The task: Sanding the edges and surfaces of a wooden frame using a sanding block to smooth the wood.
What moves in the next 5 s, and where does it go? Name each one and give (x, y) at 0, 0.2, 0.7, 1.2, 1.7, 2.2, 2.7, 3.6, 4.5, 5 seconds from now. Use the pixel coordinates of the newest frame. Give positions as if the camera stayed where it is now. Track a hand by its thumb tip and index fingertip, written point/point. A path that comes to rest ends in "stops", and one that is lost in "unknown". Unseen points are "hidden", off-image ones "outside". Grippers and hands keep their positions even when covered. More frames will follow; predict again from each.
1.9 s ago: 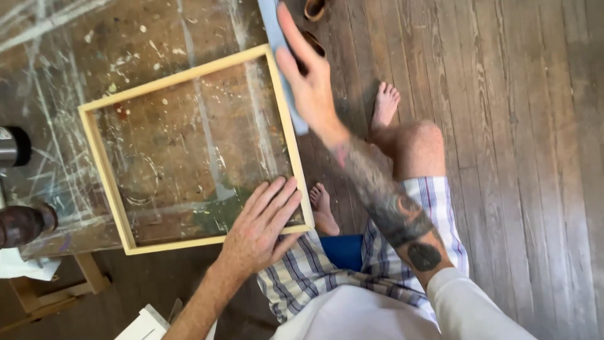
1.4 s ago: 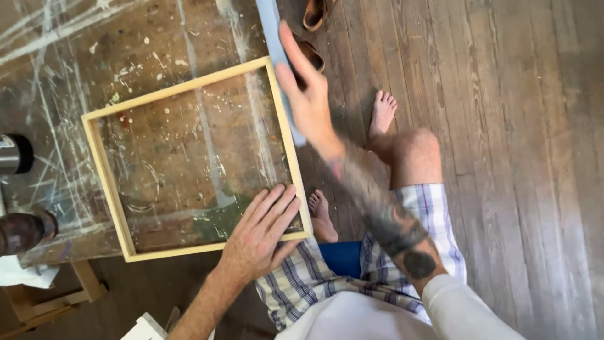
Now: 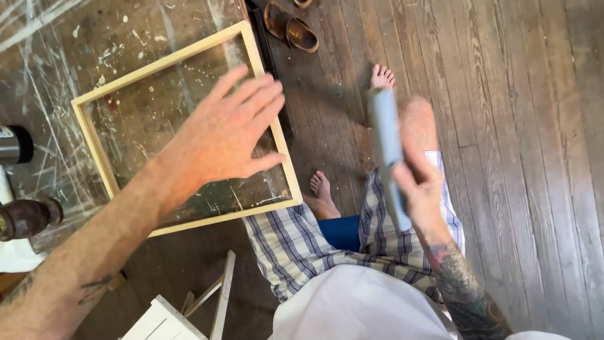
rectangular wooden frame: (189, 135) (189, 135) (189, 135) (189, 135) (189, 135) (196, 164) (241, 160) (182, 118) (189, 119) (185, 116)
blue-grey sanding block: (391, 159) (309, 256) (293, 240) (297, 239) (306, 244) (311, 275) (407, 237) (379, 192) (369, 201) (306, 184)
left hand: (287, 164)/(285, 98) (218, 100)/(241, 68) (260, 192)/(282, 167) unknown
right hand: (393, 166)/(403, 134) (329, 264)/(305, 245) (306, 257)/(277, 239) (308, 253)/(276, 233) (306, 254)/(293, 245) (333, 287)/(304, 277) (419, 256)/(403, 218) (392, 195)/(394, 153) (382, 201)/(383, 166) (302, 185)/(313, 147)

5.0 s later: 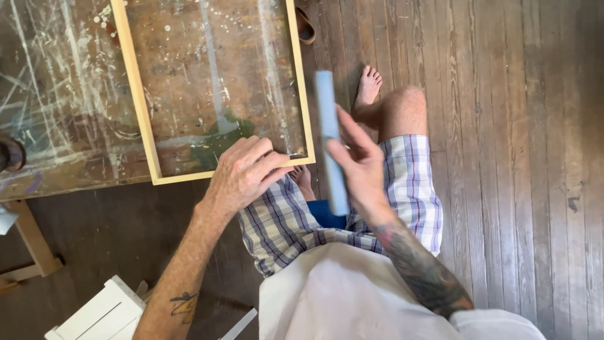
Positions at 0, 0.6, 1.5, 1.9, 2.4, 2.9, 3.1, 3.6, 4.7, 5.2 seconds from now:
rectangular wooden frame: (215, 61) (215, 63) (218, 69) (216, 66) (212, 65) (212, 74) (207, 75) (202, 97) (206, 99) (210, 82)
blue-grey sanding block: (331, 144) (333, 119) (307, 61) (313, 114) (311, 108) (307, 93) (311, 94) (315, 160) (318, 155) (319, 180)
left hand: (287, 165)/(288, 158) (309, 163)/(310, 133) (308, 162)/(304, 124) (308, 166)/(301, 128) (306, 166)/(302, 125) (307, 167)/(301, 129) (306, 163)/(300, 123) (313, 166)/(300, 126) (314, 162)/(301, 121) (306, 164)/(299, 124)
right hand: (329, 143)/(343, 109) (330, 120)/(342, 91) (304, 48)/(310, 28) (312, 120)/(322, 85) (308, 113)/(318, 79) (309, 98)/(317, 66) (306, 90)/(316, 57) (311, 153)/(323, 118) (311, 150)/(325, 115) (315, 170)/(325, 133)

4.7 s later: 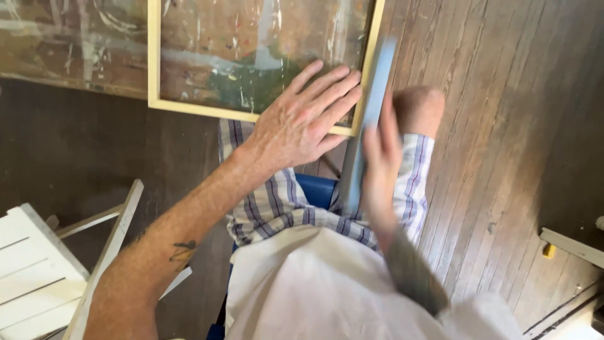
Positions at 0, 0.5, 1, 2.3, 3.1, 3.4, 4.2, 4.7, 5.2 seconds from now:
rectangular wooden frame: (264, 14) outside outside outside outside outside outside outside outside
blue-grey sanding block: (370, 127) (365, 155) (370, 121) (370, 66) (365, 121) (364, 125) (404, 173) (398, 143) (378, 106)
left hand: (351, 134)/(360, 85) (344, 133)/(359, 87) (348, 133)/(357, 87) (349, 133)/(355, 87) (350, 134)/(354, 88) (348, 136)/(353, 88) (331, 136)/(357, 110) (347, 135)/(358, 76) (346, 137)/(362, 76)
right hand: (371, 121)/(389, 86) (368, 143)/(385, 106) (367, 128)/(387, 93) (368, 82)/(387, 48) (359, 125)/(379, 93) (361, 126)/(379, 93) (402, 183)/(415, 158) (408, 147)/(413, 123) (382, 110)/(395, 79)

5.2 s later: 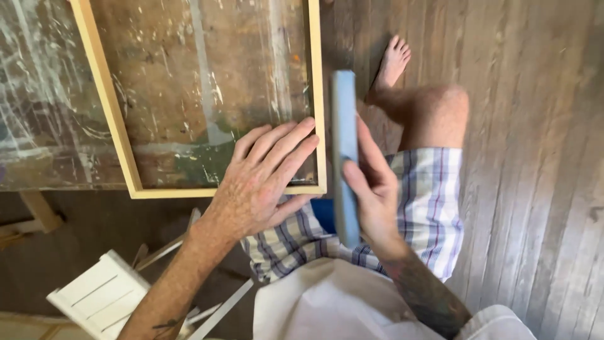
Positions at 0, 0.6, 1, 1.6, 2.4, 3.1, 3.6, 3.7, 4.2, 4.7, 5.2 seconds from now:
rectangular wooden frame: (203, 71) (188, 65) (188, 62) (189, 55) (202, 53) (211, 45) (205, 46) (197, 45) (182, 50) (185, 51) (186, 46)
blue-grey sanding block: (344, 159) (325, 168) outside outside outside outside outside outside outside outside outside
left hand: (318, 196)/(316, 133) (324, 200)/(314, 112) (325, 203)/(316, 111) (320, 209)/(316, 114) (319, 209)/(321, 114) (316, 206)/(320, 119) (319, 207)/(321, 118) (327, 210)/(320, 116) (318, 208)/(312, 111) stops
right hand: (347, 164)/(362, 121) (323, 157)/(345, 104) outside outside outside outside outside outside outside outside outside

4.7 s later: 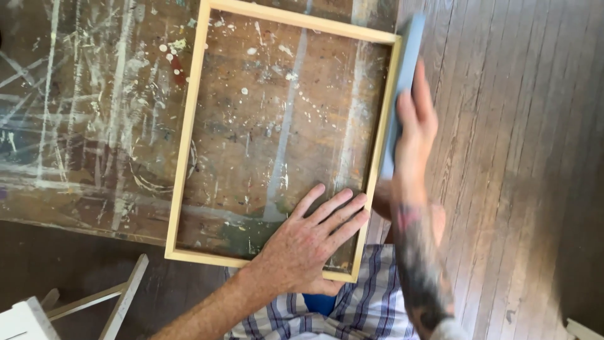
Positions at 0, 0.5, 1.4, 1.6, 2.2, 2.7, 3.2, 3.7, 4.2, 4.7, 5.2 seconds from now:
rectangular wooden frame: (281, 142) (284, 139) (276, 136) (278, 135) (280, 133) (277, 144) (275, 137) (276, 135) (274, 135) (277, 136) (278, 129)
blue-grey sanding block: (401, 96) (408, 65) (379, 227) (408, 84) (411, 75) (412, 71) (402, 82) (389, 111) (384, 119) (383, 140) (381, 205)
left hand: (341, 287)/(367, 210) (344, 290)/(369, 212) (340, 282)/(358, 213) (336, 284)/(359, 214) (339, 286)/(358, 216) (336, 287)/(357, 216) (336, 289)/(354, 215) stops
right hand: (403, 89)/(420, 60) (409, 66)/(425, 38) (379, 225)/(391, 191) (407, 91)/(426, 58) (414, 77)/(425, 46) (415, 75)/(429, 43) (404, 91)/(418, 59) (390, 121)/(404, 92) (384, 130)/(401, 101) (381, 149)/(399, 120) (374, 208)/(395, 181)

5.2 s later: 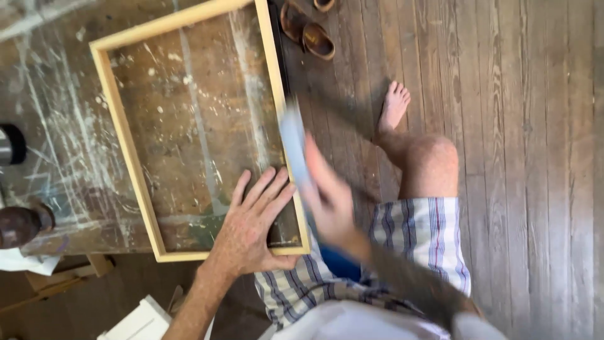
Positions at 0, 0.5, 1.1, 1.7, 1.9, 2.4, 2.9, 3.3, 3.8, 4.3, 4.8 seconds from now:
rectangular wooden frame: (202, 132) (201, 137) (201, 137) (201, 137) (201, 137) (139, 186) (149, 138) (145, 163) (140, 175) (142, 183) (143, 187)
blue-grey sanding block: (304, 175) (392, 124) (442, 207) (445, 235) (441, 235) (428, 258) (381, 284) (329, 267) (339, 230) (247, 215) (243, 198)
left hand: (304, 258)/(289, 187) (301, 264)/(302, 218) (314, 171)/(288, 128) (289, 293)/(304, 290) (308, 175)/(268, 182) (142, 159)/(140, 195) (66, 184)/(97, 195) (241, 210)/(230, 193) (247, 227)/(257, 221) (228, 229)/(223, 228) (232, 227)/(223, 229)
right hand: (301, 179)/(309, 145) (394, 124)/(410, 89) (448, 214)/(462, 182) (450, 239)/(467, 210) (448, 242)/(465, 207) (432, 265)/(455, 220) (385, 298)/(403, 230) (325, 275)/(327, 218) (339, 229)/(349, 187) (267, 240)/(239, 220) (264, 229)/(237, 208)

